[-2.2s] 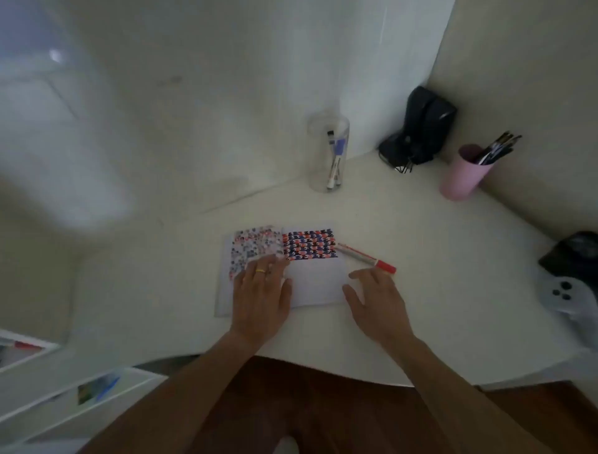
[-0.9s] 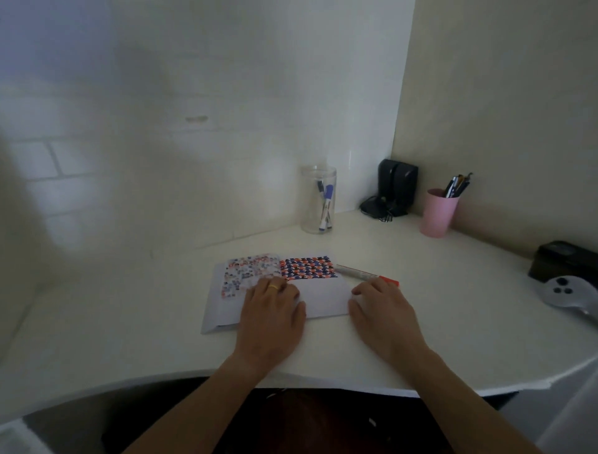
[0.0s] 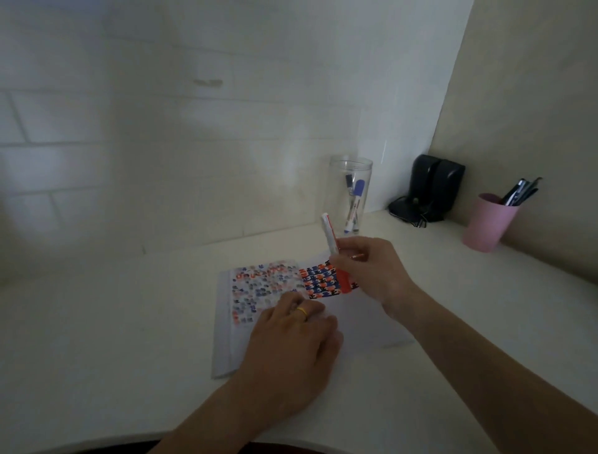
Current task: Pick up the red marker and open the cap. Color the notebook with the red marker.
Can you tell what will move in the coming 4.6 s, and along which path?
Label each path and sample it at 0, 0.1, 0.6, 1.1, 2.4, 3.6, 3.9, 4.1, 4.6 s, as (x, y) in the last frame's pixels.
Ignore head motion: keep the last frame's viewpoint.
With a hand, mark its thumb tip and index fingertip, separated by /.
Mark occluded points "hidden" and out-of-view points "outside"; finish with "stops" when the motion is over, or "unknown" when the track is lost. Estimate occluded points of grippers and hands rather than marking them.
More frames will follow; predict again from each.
red whiteboard marker: (335, 251) (326, 249) (346, 262) (346, 255) (353, 276) stops
red marker cap: (344, 282) (330, 277) (348, 288) (312, 265) (299, 285) stops
left hand: (338, 328)/(333, 321) (328, 322)/(331, 317) (310, 258)/(317, 263) (319, 265)/(313, 261) (300, 291)/(310, 281) stops
right hand: (333, 258)/(333, 245) (321, 253)/(321, 248) (337, 256)/(333, 265) (336, 256)/(324, 259) (328, 285)/(326, 281) (330, 285)/(327, 285) (325, 289)/(323, 286) (327, 289)/(325, 286) (329, 287)/(328, 287)

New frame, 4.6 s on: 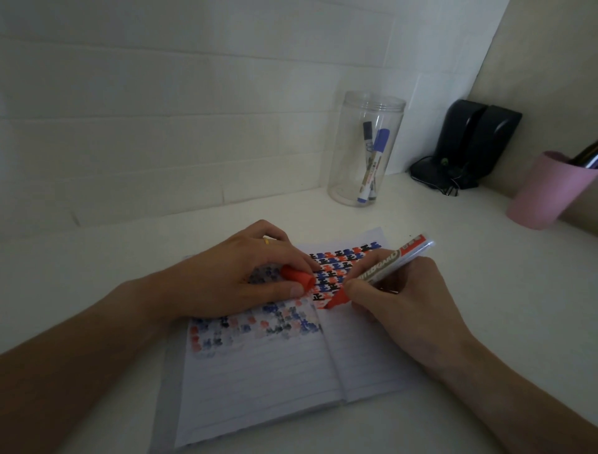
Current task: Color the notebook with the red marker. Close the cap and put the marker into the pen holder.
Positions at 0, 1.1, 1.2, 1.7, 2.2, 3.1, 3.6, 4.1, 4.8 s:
red whiteboard marker: (381, 271) (370, 243) (366, 246) (350, 250) (351, 259) (356, 258) (359, 239) (429, 38) (367, 160)
red marker cap: (298, 278) (285, 240) (285, 241) (292, 243) (304, 254) (371, 228) (399, 250) (465, 21) (382, 144)
left hand: (301, 290)/(317, 270) (287, 246)/(295, 233) (288, 245)/(295, 232) (293, 243)/(304, 228) (306, 252)/(309, 241) (301, 243)/(307, 207) (269, 218)/(275, 190) (304, 266)/(326, 262) (304, 268)/(327, 264)
right hand: (348, 288)/(345, 285) (380, 246)/(367, 234) (381, 248)/(363, 240) (369, 251)/(354, 241) (368, 256)/(348, 250) (360, 262)/(366, 213) (372, 252)/(396, 244) (445, 38)/outside (396, 89)/(390, 94)

